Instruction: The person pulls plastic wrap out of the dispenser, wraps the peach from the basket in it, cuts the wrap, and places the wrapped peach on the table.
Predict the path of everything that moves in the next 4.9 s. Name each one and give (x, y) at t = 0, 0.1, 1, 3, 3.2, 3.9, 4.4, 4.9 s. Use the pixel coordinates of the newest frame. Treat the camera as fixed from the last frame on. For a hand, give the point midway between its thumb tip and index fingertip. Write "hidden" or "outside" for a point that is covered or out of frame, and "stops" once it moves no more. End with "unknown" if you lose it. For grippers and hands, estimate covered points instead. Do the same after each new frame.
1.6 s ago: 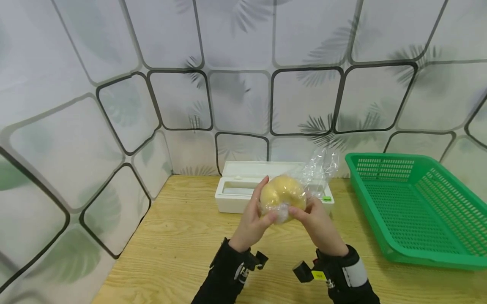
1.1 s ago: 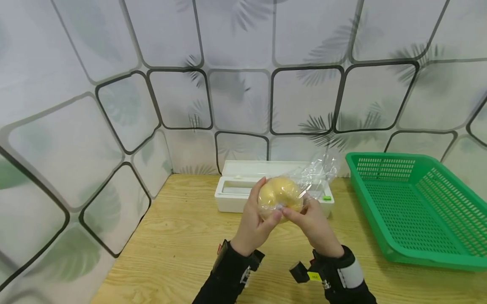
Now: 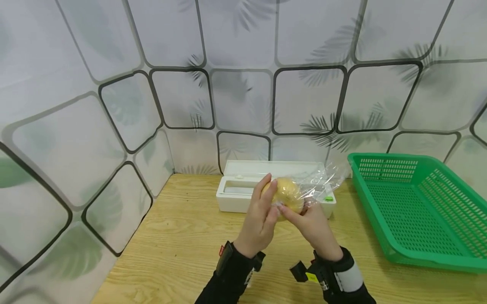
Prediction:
yellow peach in clear plastic wrap: (284, 197) (286, 197) (281, 201) (283, 197) (275, 190) (262, 191) (279, 210) (282, 212)
left hand: (276, 193) (271, 191) (277, 195) (269, 192) (263, 186) (258, 184) (280, 199) (282, 204)
right hand: (281, 194) (282, 196) (279, 202) (286, 191) (280, 191) (288, 200) (277, 204) (278, 205)

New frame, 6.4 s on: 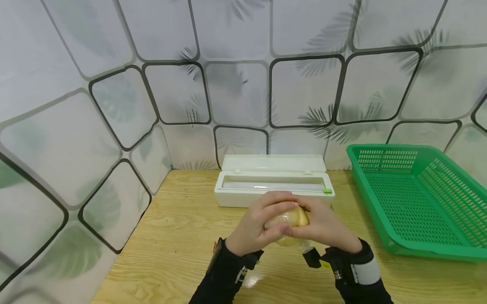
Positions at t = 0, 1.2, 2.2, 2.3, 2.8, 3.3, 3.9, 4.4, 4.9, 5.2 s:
yellow peach in clear plastic wrap: (288, 223) (282, 211) (272, 201) (272, 201) (271, 204) (272, 202) (274, 203) (276, 203) (273, 204) (271, 204)
left hand: (293, 216) (281, 200) (271, 194) (271, 195) (273, 200) (274, 197) (278, 200) (276, 197) (274, 194) (272, 198)
right hand: (279, 216) (277, 200) (285, 203) stops

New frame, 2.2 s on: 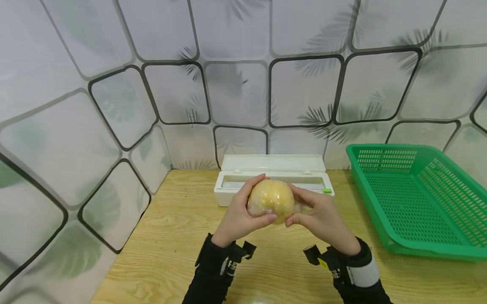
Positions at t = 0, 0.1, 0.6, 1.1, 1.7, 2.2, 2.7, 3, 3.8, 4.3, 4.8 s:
yellow peach in clear plastic wrap: (272, 201) (271, 201) (270, 204) (272, 201) (274, 203) (276, 203) (273, 204) (271, 204) (250, 193) stops
left hand: (271, 194) (271, 195) (273, 199) (274, 196) (277, 200) (276, 197) (273, 193) (272, 198) (248, 184) stops
right hand: (285, 203) (285, 203) (285, 205) (285, 203) (287, 202) (288, 201) (287, 203) (288, 204) (306, 191) (315, 182) (314, 188)

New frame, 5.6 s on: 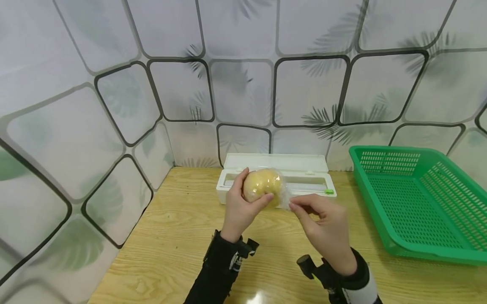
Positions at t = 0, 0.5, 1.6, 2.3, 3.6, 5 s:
yellow peach in clear plastic wrap: (263, 188) (272, 190) (264, 185) (280, 204) (280, 206) (282, 211)
left hand: (261, 181) (266, 184) (262, 180) (277, 195) (280, 194) (283, 200)
right hand: (290, 204) (281, 205) (284, 200) (281, 194) (278, 203) (286, 191)

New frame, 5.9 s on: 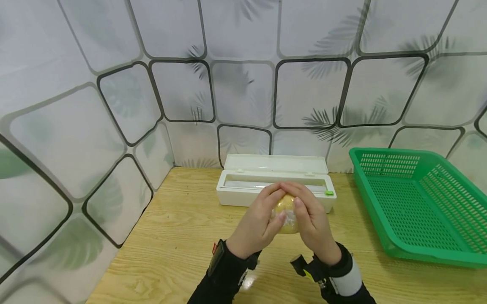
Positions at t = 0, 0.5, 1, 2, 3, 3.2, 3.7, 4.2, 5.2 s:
yellow peach in clear plastic wrap: (285, 213) (286, 213) (286, 213) (287, 213) (286, 212) (286, 211) (296, 205) (284, 192) (284, 210)
left hand: (287, 199) (286, 199) (287, 198) (285, 198) (285, 197) (287, 199) (283, 208) (276, 193) (276, 194)
right hand: (287, 192) (289, 190) (288, 190) (287, 188) (287, 188) (289, 187) (309, 178) (307, 178) (297, 191)

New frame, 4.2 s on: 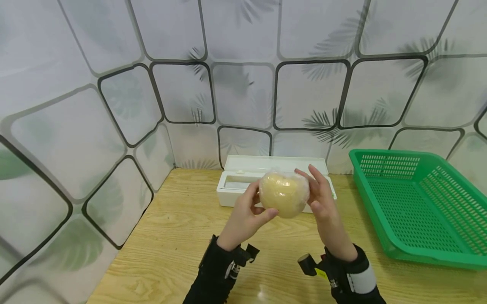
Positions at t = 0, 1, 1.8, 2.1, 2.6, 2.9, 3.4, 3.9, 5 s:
yellow peach in clear plastic wrap: (284, 193) (284, 211) (290, 218) (288, 221) (284, 220) (281, 209) (275, 205) (267, 209) (275, 215)
left hand: (277, 194) (276, 195) (282, 198) (283, 206) (280, 203) (271, 193) (265, 189) (262, 192) (266, 186)
right hand: (307, 179) (297, 192) (300, 196) (300, 198) (298, 194) (303, 185) (289, 194) (278, 203) (266, 216)

